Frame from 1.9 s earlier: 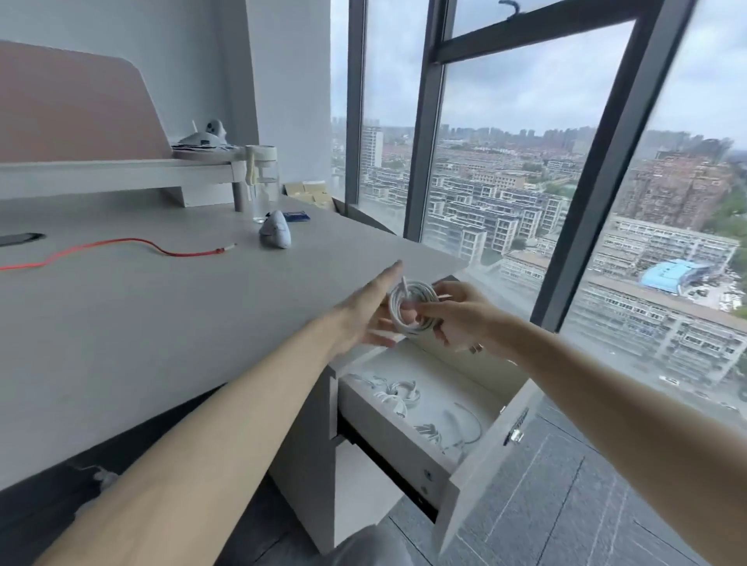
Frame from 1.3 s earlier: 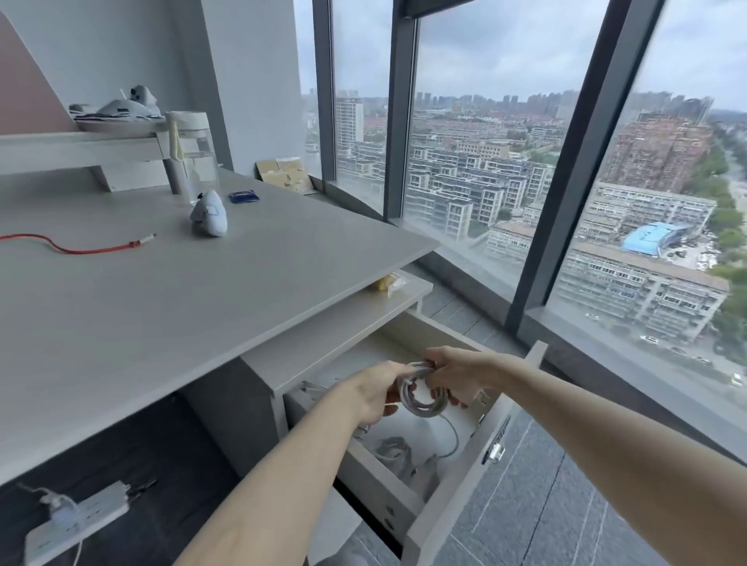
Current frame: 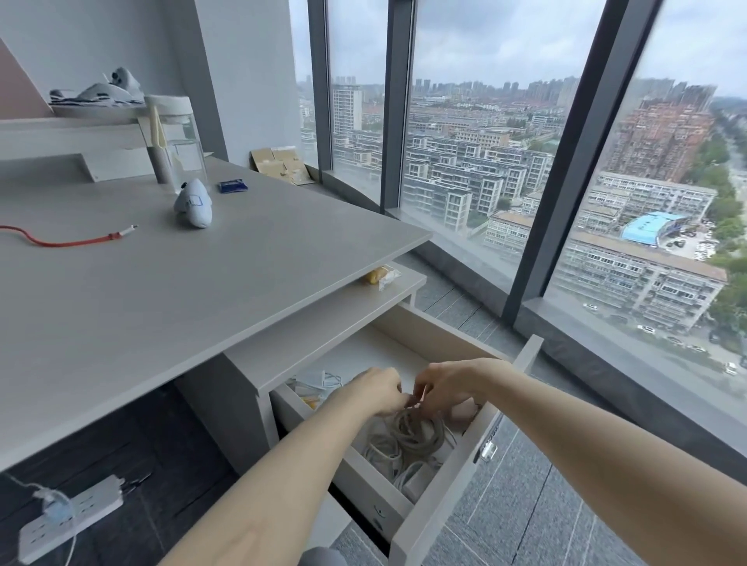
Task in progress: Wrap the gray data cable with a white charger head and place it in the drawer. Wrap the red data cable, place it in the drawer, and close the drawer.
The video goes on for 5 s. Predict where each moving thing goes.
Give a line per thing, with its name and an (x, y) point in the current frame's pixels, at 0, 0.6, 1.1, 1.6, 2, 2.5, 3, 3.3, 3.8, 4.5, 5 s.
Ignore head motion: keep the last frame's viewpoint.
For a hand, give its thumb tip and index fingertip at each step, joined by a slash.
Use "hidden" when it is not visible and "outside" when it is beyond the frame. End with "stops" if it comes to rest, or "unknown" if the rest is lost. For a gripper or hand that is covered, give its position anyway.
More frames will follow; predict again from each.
gray data cable with white charger head: (418, 431) (426, 437) (428, 437) (430, 439) (435, 441) (438, 439) (440, 444) (447, 451) (449, 444) (449, 444) hidden
left hand: (415, 396)/(396, 399) (388, 416)/(401, 413) (409, 413)/(402, 407) (415, 427)/(400, 414) (431, 416)/(407, 409) (427, 424)/(406, 407) (422, 419)/(411, 409) (439, 432)/(418, 414) (432, 398)/(412, 403) (72, 217)/(103, 241) outside
right hand: (417, 416)/(417, 405) (431, 401)/(407, 411) (428, 406)/(420, 416) (419, 432)/(422, 417) (432, 423)/(430, 408) (434, 418)/(432, 407) (448, 416)/(447, 422) (449, 434)/(450, 429) (463, 384)/(450, 395) (131, 215)/(132, 230) outside

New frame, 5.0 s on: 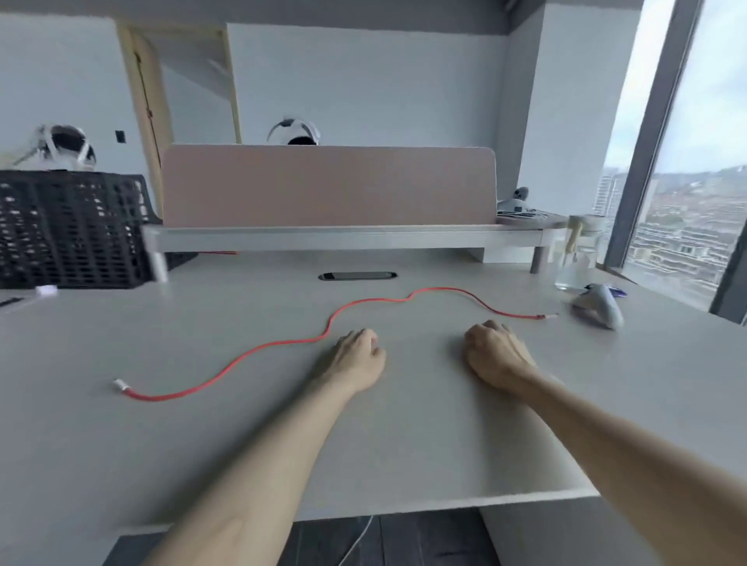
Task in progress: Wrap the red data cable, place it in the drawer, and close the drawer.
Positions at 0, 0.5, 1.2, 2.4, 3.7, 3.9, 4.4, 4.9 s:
red data cable: (333, 315) (331, 316) (285, 333) (306, 307) (414, 291) (429, 299) (398, 338) (428, 297)
left hand: (376, 345)/(374, 339) (423, 323)/(424, 297) (355, 288)/(356, 302) (369, 300)/(380, 303) (373, 316)/(381, 329) (393, 330)/(387, 332) (386, 308)/(378, 307) (394, 325)/(396, 324)
right hand: (470, 341)/(467, 337) (489, 322)/(493, 319) (365, 285)/(371, 300) (383, 278)/(382, 299) (424, 251)/(372, 276) (440, 259)/(403, 280) (385, 277)/(367, 352) (423, 260)/(394, 287)

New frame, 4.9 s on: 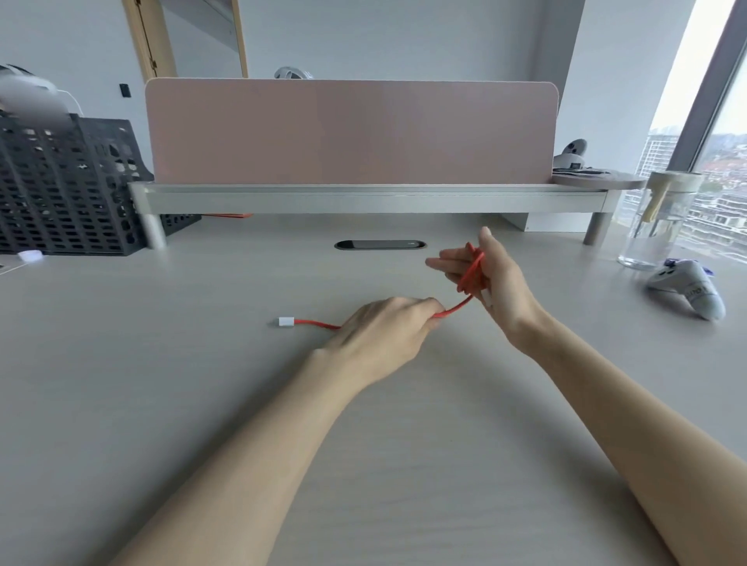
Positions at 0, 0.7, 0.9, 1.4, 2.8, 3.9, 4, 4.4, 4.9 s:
red data cable: (472, 273) (435, 316) (448, 273) (450, 295) (448, 281) (443, 317) (439, 312) (406, 304) (436, 278)
left hand: (436, 313)/(438, 310) (420, 280)/(421, 271) (434, 305)/(446, 301) (446, 310)/(417, 304) (420, 277)/(422, 277) (434, 308)/(427, 311) (433, 302)/(420, 304) (403, 289)/(412, 294) (413, 281)/(417, 303)
right hand: (479, 227)/(435, 261) (429, 257)/(434, 335) (461, 226)/(437, 265) (438, 256)/(427, 296) (455, 261)/(477, 270) (432, 291)/(455, 318) (433, 286)/(439, 313) (405, 275)/(411, 309) (449, 254)/(449, 276)

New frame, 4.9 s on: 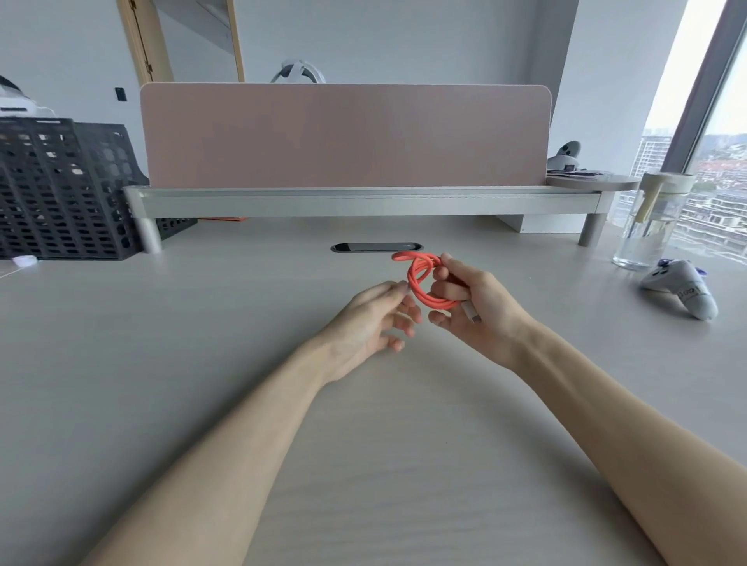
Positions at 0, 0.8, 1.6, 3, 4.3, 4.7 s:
red data cable: (431, 280) (431, 293) (416, 307) (565, 322) outside outside
left hand: (408, 284)/(412, 305) (349, 262)/(360, 273) (411, 302)/(393, 294) (513, 324)/(515, 315) outside outside
right hand: (444, 256)/(444, 278) (448, 273)/(443, 292) (423, 279)/(421, 301) (558, 288)/(538, 319) outside outside

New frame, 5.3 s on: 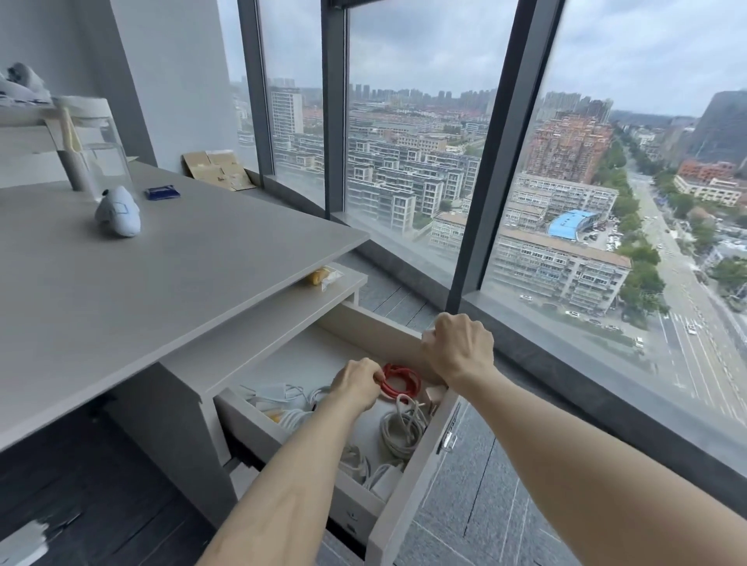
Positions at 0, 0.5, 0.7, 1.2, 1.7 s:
light gray cabinet drawer: (350, 420) (356, 428) (361, 424) (342, 408) (311, 395)
left hand: (369, 381)/(385, 377) (361, 367)/(377, 368) (339, 343)/(356, 348) (302, 344)/(301, 340) (320, 385)/(263, 332)
right hand: (441, 328)/(447, 347) (474, 343)/(476, 352) (470, 348)/(471, 353) (417, 344)/(419, 356) (358, 355)/(340, 361)

